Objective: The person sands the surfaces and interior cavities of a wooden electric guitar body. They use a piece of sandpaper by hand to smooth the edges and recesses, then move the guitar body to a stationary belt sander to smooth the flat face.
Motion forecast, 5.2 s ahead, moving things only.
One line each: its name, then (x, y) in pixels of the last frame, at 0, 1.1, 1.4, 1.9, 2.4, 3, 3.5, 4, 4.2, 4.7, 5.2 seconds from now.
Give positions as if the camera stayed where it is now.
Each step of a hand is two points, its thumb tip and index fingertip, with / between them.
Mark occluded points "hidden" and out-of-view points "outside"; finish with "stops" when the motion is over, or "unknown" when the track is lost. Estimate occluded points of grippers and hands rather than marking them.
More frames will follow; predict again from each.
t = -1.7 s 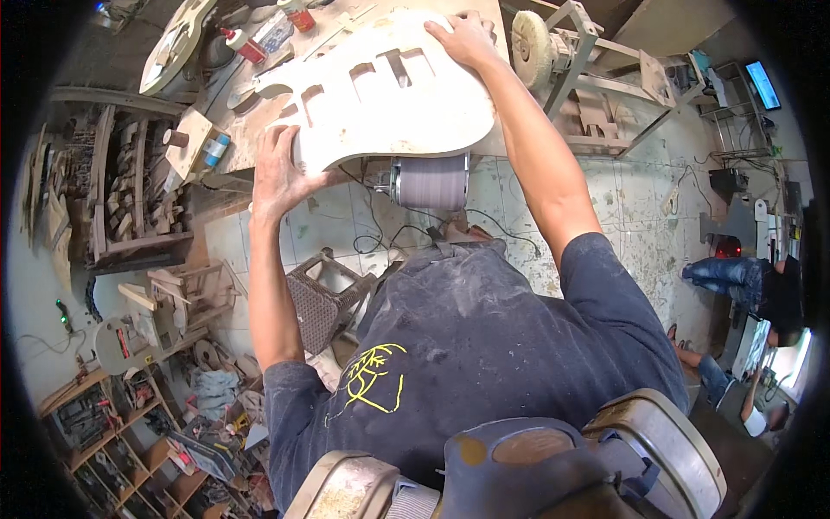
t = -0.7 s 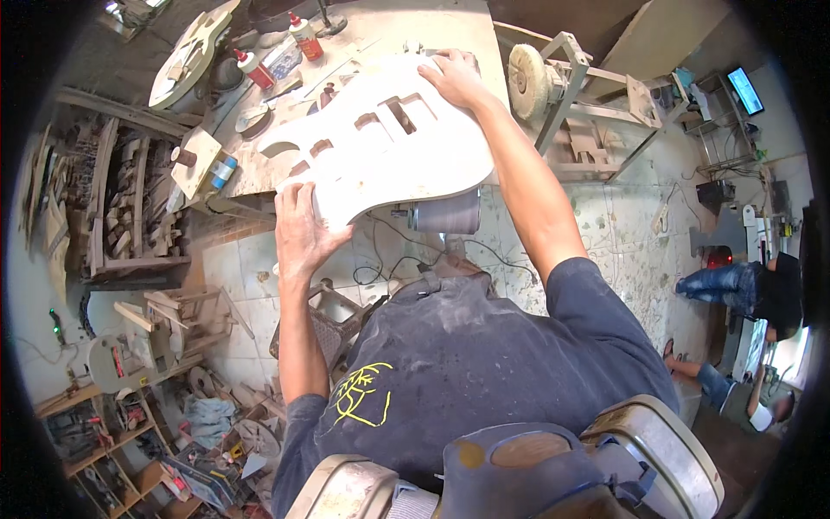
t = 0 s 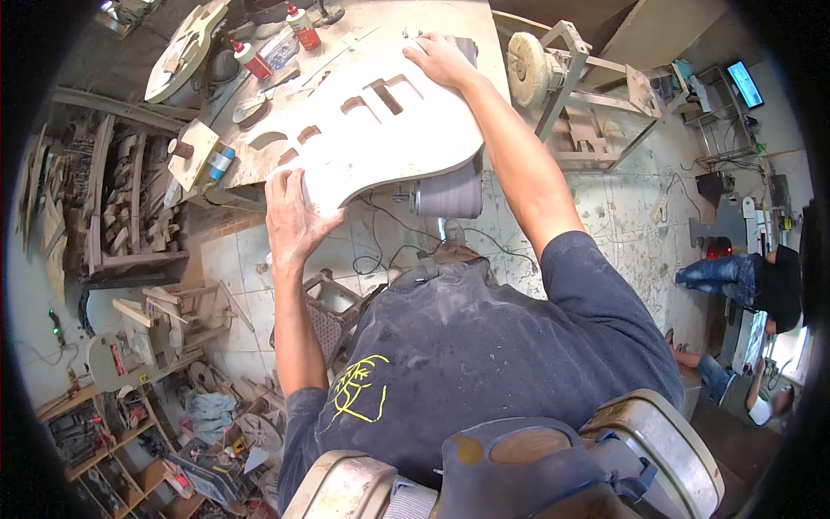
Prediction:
pale wooden electric guitar body: (366, 122) (405, 121) (437, 116) (487, 121) (528, 108) (522, 110) (541, 117) (520, 112) (503, 113) (513, 128) (551, 124)
left hand: (337, 212)/(303, 171) (351, 203)/(329, 154) (382, 185)/(364, 136) (443, 77)/(432, 54) (487, 69)/(473, 41) (484, 73)/(466, 48) (503, 77)/(485, 53) (482, 75)/(465, 51) (462, 76)/(446, 52) (477, 81)/(467, 56) (516, 81)/(501, 55)
right hand: (405, 54)/(417, 43) (470, 70)/(480, 65) (520, 99)/(516, 86) (565, 113)/(561, 101) (603, 104)/(594, 102) (599, 107)/(590, 107) (614, 119)/(604, 116) (599, 117)/(589, 116) (588, 119)/(577, 115) (600, 146)/(591, 139) (627, 137)/(617, 135)

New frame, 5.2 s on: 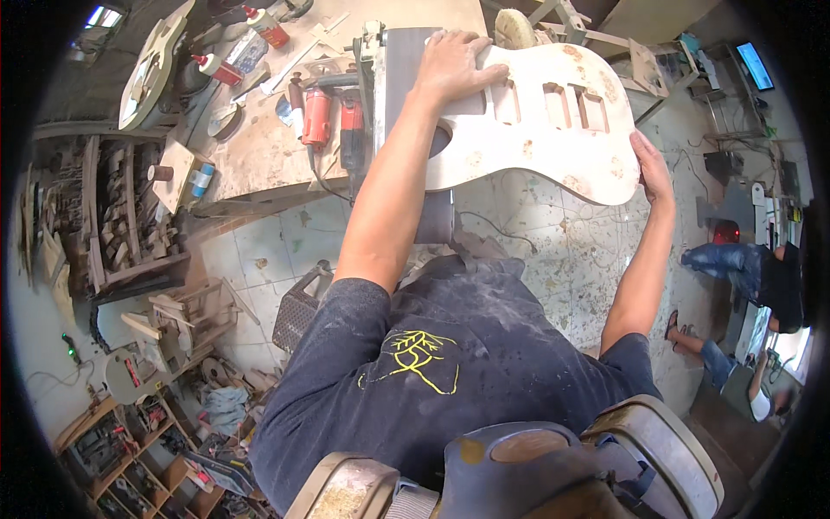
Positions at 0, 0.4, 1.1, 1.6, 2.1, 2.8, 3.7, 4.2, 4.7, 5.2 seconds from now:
pale wooden electric guitar body: (545, 118) (512, 116) (515, 106) (525, 107) (475, 117) (390, 137) (326, 153) (341, 152) (379, 149) (460, 125)
left hand: (502, 73)/(484, 41) (467, 72)/(450, 40) (467, 70)/(450, 35) (476, 68)/(460, 35) (425, 82)/(410, 45) (341, 103)/(325, 104) (266, 132)/(268, 130) (280, 123)/(284, 122) (321, 112)/(320, 112) (382, 82)/(380, 59)
right hand: (631, 132)/(620, 127) (611, 128)/(601, 122) (614, 112)/(607, 108) (621, 108)/(613, 107) (586, 124)/(577, 121) (496, 88)/(496, 87) (400, 66)/(402, 65) (429, 75)/(433, 72) (482, 92)/(481, 95) (574, 127)/(558, 128)

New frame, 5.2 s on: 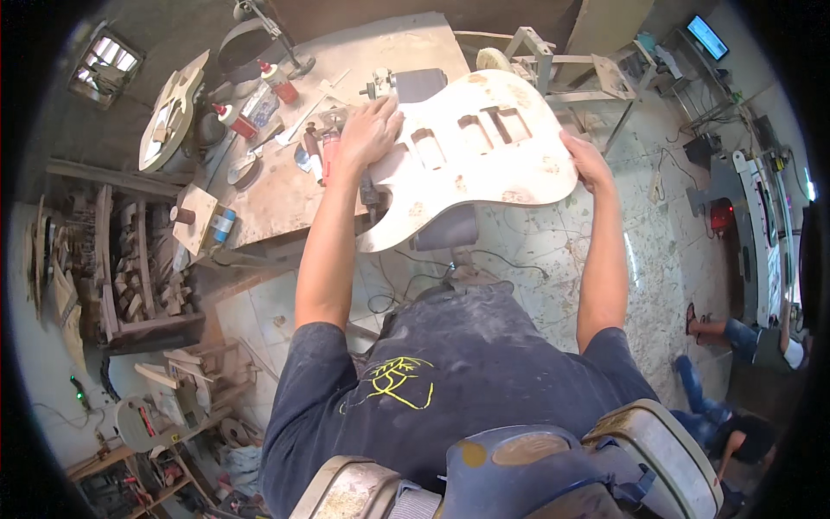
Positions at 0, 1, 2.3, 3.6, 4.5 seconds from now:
pale wooden electric guitar body: (467, 148) (501, 128) (512, 125) (472, 138) (383, 160)
left hand: (398, 116)/(392, 99) (437, 87)/(430, 71) (448, 86)/(442, 73) (412, 95)/(383, 102) (320, 143)/(315, 149)
right hand: (560, 132)/(547, 138) (589, 124)/(579, 130) (597, 129)/(587, 133) (569, 110)/(557, 108) (455, 75)/(449, 79)

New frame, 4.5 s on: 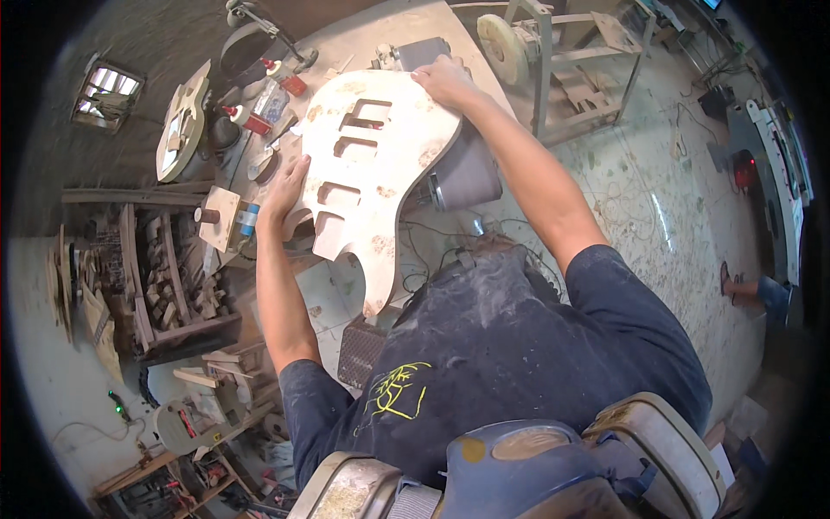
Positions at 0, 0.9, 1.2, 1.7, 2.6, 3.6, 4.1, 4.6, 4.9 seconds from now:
pale wooden electric guitar body: (362, 162) (401, 150) (421, 142) (476, 114) (514, 93) (513, 97) (467, 112) (419, 137) (387, 145)
left hand: (306, 157)/(306, 159) (345, 133)/(344, 139) (368, 114)/(365, 126) (408, 85)/(404, 69) (441, 60)/(436, 44) (444, 65)/(438, 51) (401, 80)/(394, 74) (368, 104)/(356, 120) (335, 132)/(333, 138)
right hand: (415, 76)/(413, 79) (474, 78)/(475, 84) (506, 82)/(505, 84) (579, 106)/(566, 112) (604, 91)/(595, 97) (602, 97)/(593, 102) (560, 94)/(553, 98) (499, 88)/(497, 90) (447, 70)/(451, 67)

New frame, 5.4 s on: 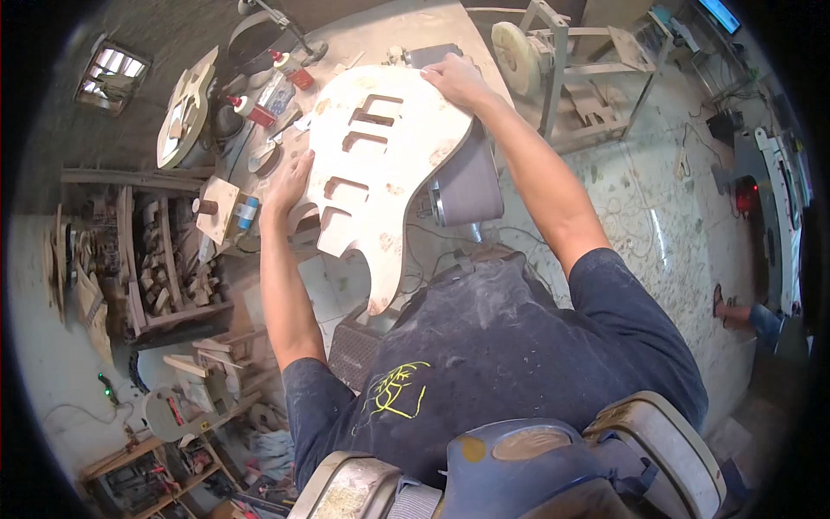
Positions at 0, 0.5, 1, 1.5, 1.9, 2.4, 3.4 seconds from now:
pale wooden electric guitar body: (368, 160) (383, 160) (426, 144) (498, 112) (538, 102) (522, 107) (536, 104)
left hand: (309, 151)/(306, 159) (322, 146)/(321, 155) (367, 119)/(361, 126) (433, 77)/(429, 60) (473, 59)/(470, 47) (456, 67)/(453, 55) (473, 67)/(467, 55)
right hand: (425, 73)/(425, 73) (450, 79)/(449, 80) (514, 94)/(509, 94) (598, 111)/(585, 112) (627, 107)/(616, 110) (614, 109)/(603, 112) (622, 108)/(612, 108)

